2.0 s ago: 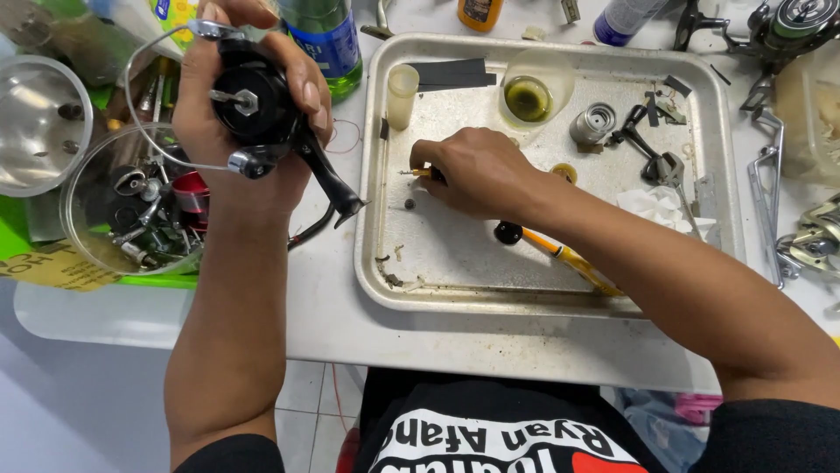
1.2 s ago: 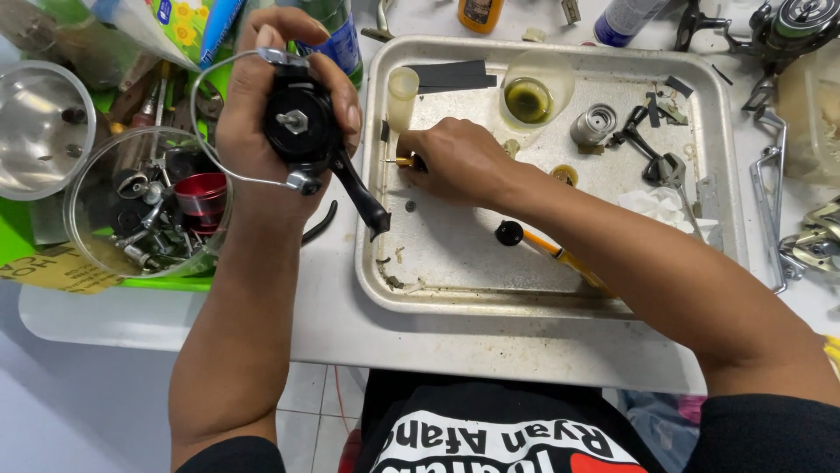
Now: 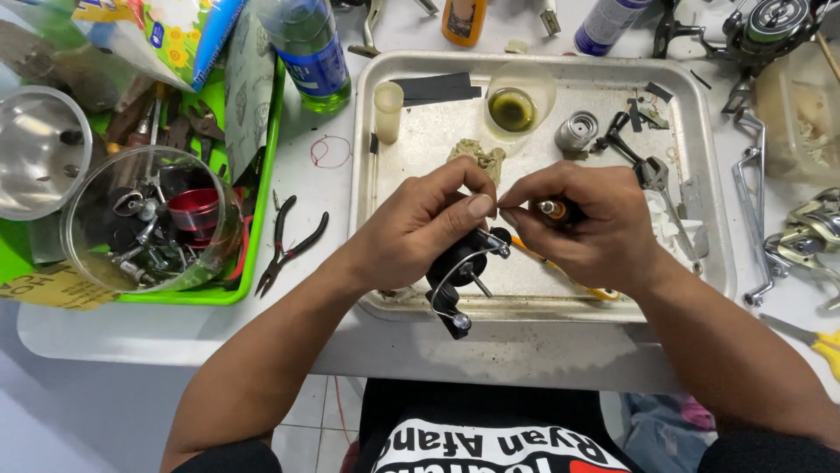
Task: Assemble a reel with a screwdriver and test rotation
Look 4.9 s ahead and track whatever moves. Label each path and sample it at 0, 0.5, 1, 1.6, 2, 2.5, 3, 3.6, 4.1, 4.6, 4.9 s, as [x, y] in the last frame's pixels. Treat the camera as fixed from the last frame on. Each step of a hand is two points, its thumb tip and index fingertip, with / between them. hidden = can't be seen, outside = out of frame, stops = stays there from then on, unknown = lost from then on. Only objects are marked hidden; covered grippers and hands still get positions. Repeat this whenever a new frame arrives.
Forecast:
black spinning reel body: [459, 263] [466, 273] [465, 278] [463, 280] [448, 275] [444, 281] [445, 283] [444, 275] [436, 273] [437, 270] [453, 257]
black and orange screwdriver: [562, 210] [565, 211] [563, 214] [566, 233] [564, 219] [544, 238] [521, 241] hidden hidden hidden hidden
left hand: [486, 204]/[490, 212] [496, 217]/[499, 228] [496, 222]/[497, 244] [498, 227]/[501, 254] [483, 215]/[492, 241] [482, 228]/[488, 251] [485, 230]/[489, 260] [489, 227]/[481, 257] [486, 224]/[482, 255] [484, 213]/[481, 252] [483, 191]/[479, 229]
right hand: [503, 214]/[508, 200] [505, 219]/[512, 198] [508, 232]/[512, 204] [507, 241]/[515, 222] [538, 224]/[524, 195] [523, 244]/[515, 223] [524, 242]/[511, 231] [520, 249]/[504, 223] [522, 252]/[502, 230] [528, 241]/[503, 226] [546, 250]/[525, 232]

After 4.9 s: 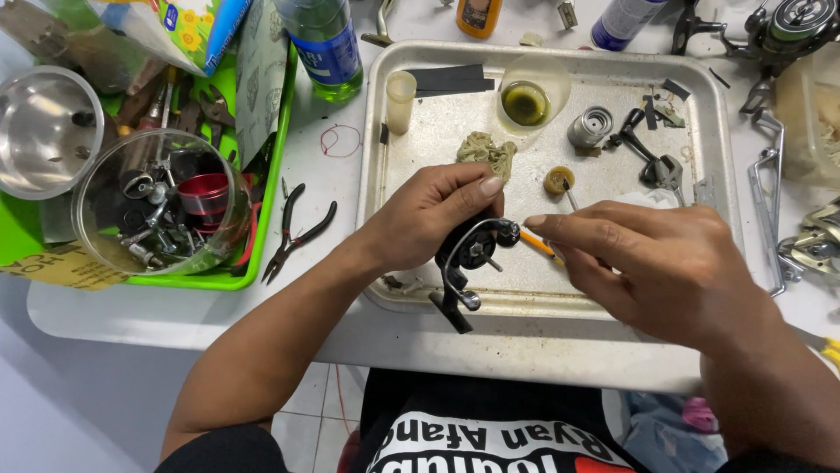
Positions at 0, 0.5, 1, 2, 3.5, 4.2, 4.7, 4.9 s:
black spinning reel body: [466, 250] [481, 234] [486, 232] [488, 237] [483, 231] [481, 228] [474, 220] [475, 222]
black and orange screwdriver: hidden hidden [519, 221] [550, 248] [569, 232] [574, 227] [564, 226] [572, 228]
left hand: [500, 184]/[493, 222] [500, 172]/[489, 202] [498, 172]/[494, 193] [503, 180]/[495, 189] [491, 173]/[492, 182] [488, 167]/[495, 189] [479, 157]/[488, 181] [483, 162]/[493, 184]
right hand: [560, 245]/[541, 226] [533, 247]/[513, 233] [520, 247]/[507, 227] [518, 265]/[539, 243] [537, 250]/[545, 212] [548, 239]/[557, 195] [539, 259]/[584, 219] [539, 250]/[567, 208]

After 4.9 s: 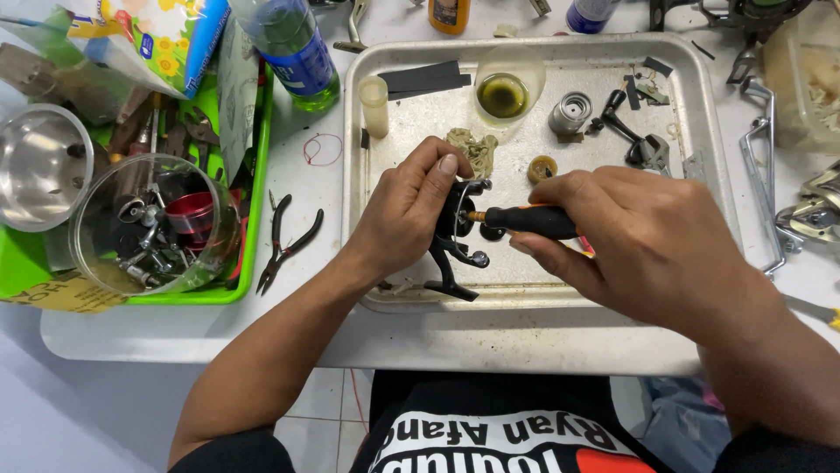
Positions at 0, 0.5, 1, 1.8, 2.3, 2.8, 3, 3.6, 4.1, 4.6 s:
black spinning reel body: [453, 219] [452, 214] [409, 216] [428, 143] [483, 142] [473, 141] [466, 143] [475, 168] [336, 99] [315, 96]
black and orange screwdriver: [528, 221] [537, 210] [472, 182] [439, 201] stops
left hand: [454, 159]/[468, 180] [445, 149]/[463, 167] [396, 146]/[434, 173] [425, 178]/[410, 93] [414, 145]/[408, 80] [458, 181]/[451, 121] [463, 185]/[459, 123] [426, 174]/[465, 125] [329, 106]/[364, 66] [274, 103]/[290, 28]
right hand: [515, 243]/[541, 198] [520, 238]/[541, 186] [485, 195]/[475, 162] [511, 196]/[482, 133] [566, 132]/[546, 137] [556, 128]/[534, 139] [550, 138]/[532, 146] [547, 131]/[522, 135] [704, 82]/[669, 9] [660, 107]/[685, 125]

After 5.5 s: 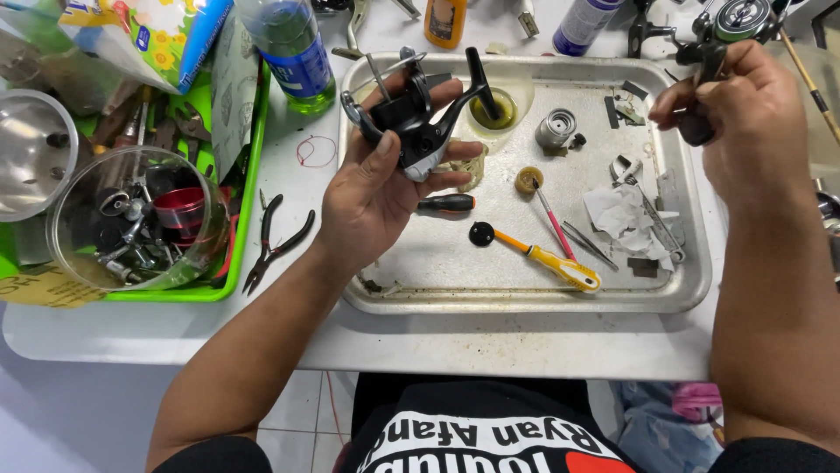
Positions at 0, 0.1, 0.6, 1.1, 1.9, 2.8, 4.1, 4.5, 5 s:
black spinning reel body: [409, 122] [422, 127] [450, 151] [444, 151] [452, 155] [489, 129] [582, 100] [536, 138] [545, 138]
black reel crank handle: [701, 89] [666, 107] [523, 165] [521, 179] [488, 193] [549, 162] [522, 172] [478, 168] [471, 161]
left hand: [392, 137]/[408, 79] [407, 150]/[416, 83] [448, 184]/[448, 110] [446, 181]/[442, 109] [451, 180]/[449, 114] [466, 179]/[461, 175] [501, 235]/[483, 230] [451, 171]/[451, 176] [440, 160]/[442, 162]
right hand: [702, 94]/[698, 75] [659, 104]/[661, 96] [533, 169]/[531, 177] [522, 189]/[527, 178] [483, 208]/[485, 183] [537, 180]/[556, 170] [631, 147]/[601, 194] [580, 176]/[567, 237] [602, 170]/[585, 232]

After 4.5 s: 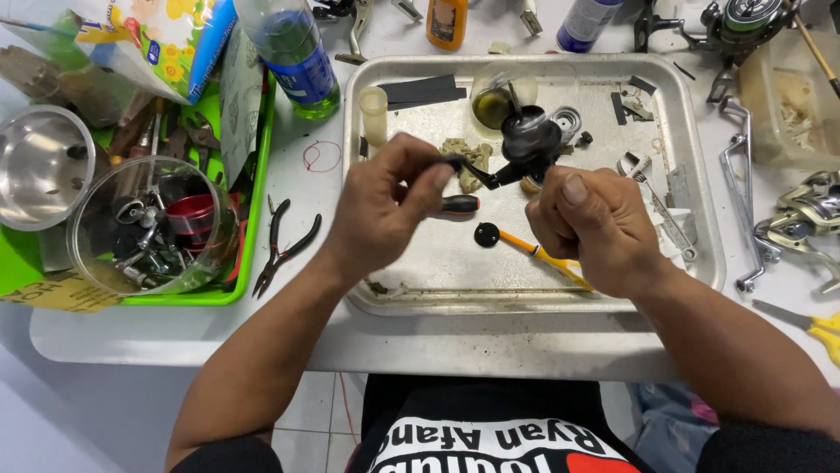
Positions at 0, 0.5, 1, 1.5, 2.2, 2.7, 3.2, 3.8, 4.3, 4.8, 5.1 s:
black spinning reel body: [530, 139] [538, 139] [530, 135] [526, 135] [544, 131] [532, 138] [530, 139] [529, 135] [479, 166] [456, 176] [454, 185]
black reel crank handle: [474, 171] [467, 164] [467, 168] [486, 185] [502, 201] [496, 209] [494, 211] [479, 194] [404, 186] [385, 171] [385, 170]
small black handle screw cap: [585, 138] [585, 138] [585, 138] [585, 138] [585, 138] [585, 138] [585, 138] [585, 138] [585, 138] [585, 138] [603, 131]
left hand: [447, 174]/[448, 179] [437, 163]/[439, 165] [443, 162]/[443, 164] [470, 210]/[469, 205] [508, 247]/[508, 237] [506, 257]/[500, 243] [500, 258]/[504, 248] [467, 231]/[480, 224] [467, 185]/[487, 146] [435, 183]/[477, 174] [431, 193]/[483, 189]
right hand: [574, 177]/[564, 238] [596, 170]/[581, 233] [598, 167]/[583, 231] [595, 171]/[583, 231] [589, 195]/[582, 252] [579, 192]/[582, 248] [579, 187]/[581, 245] [567, 194]/[569, 249] [541, 232]/[478, 242] [592, 158]/[585, 131] [601, 139]/[606, 129]

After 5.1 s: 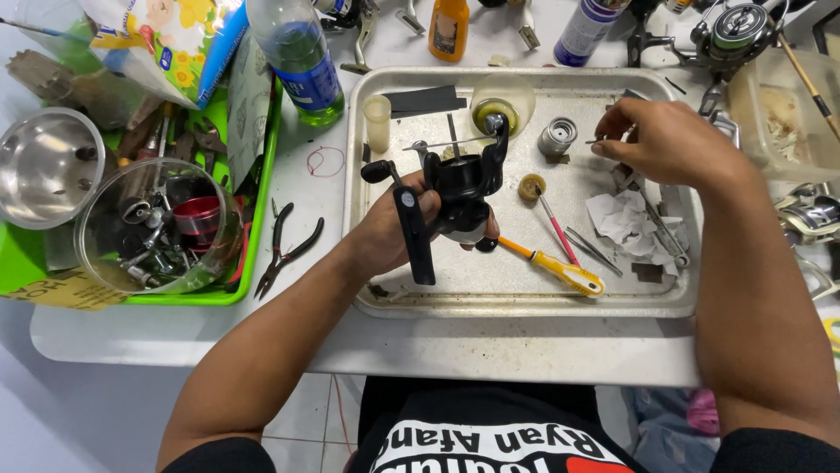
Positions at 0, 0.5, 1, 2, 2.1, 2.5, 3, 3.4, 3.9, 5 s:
black spinning reel body: [458, 191] [465, 192] [471, 198] [483, 194] [482, 195] [483, 194] [470, 196] [461, 196] [457, 199] [450, 195]
black reel crank handle: [391, 175] [395, 186] [397, 194] [401, 194] [400, 194] [401, 192] [398, 177] [384, 183] [369, 176] [369, 169]
small black handle screw cap: [601, 141] [530, 202] [521, 203] [518, 201] [516, 202] [515, 203] [500, 203] [488, 201] [480, 209] [473, 210]
left hand: [436, 197]/[485, 195] [447, 208]/[479, 183] [460, 223]/[476, 180] [473, 224]/[479, 167] [475, 225]/[479, 169] [481, 222]/[493, 162] [426, 190]/[475, 168] [399, 200]/[460, 151] [388, 177]/[438, 139] [386, 171]/[438, 154]
right hand: [598, 150]/[603, 141] [522, 230]/[523, 194] [509, 232]/[518, 198] [497, 258]/[530, 208] [494, 251]/[536, 225] [495, 246]/[528, 225] [488, 242]/[510, 208] [476, 242]/[503, 226] [464, 247]/[491, 229] [449, 241]/[487, 250]

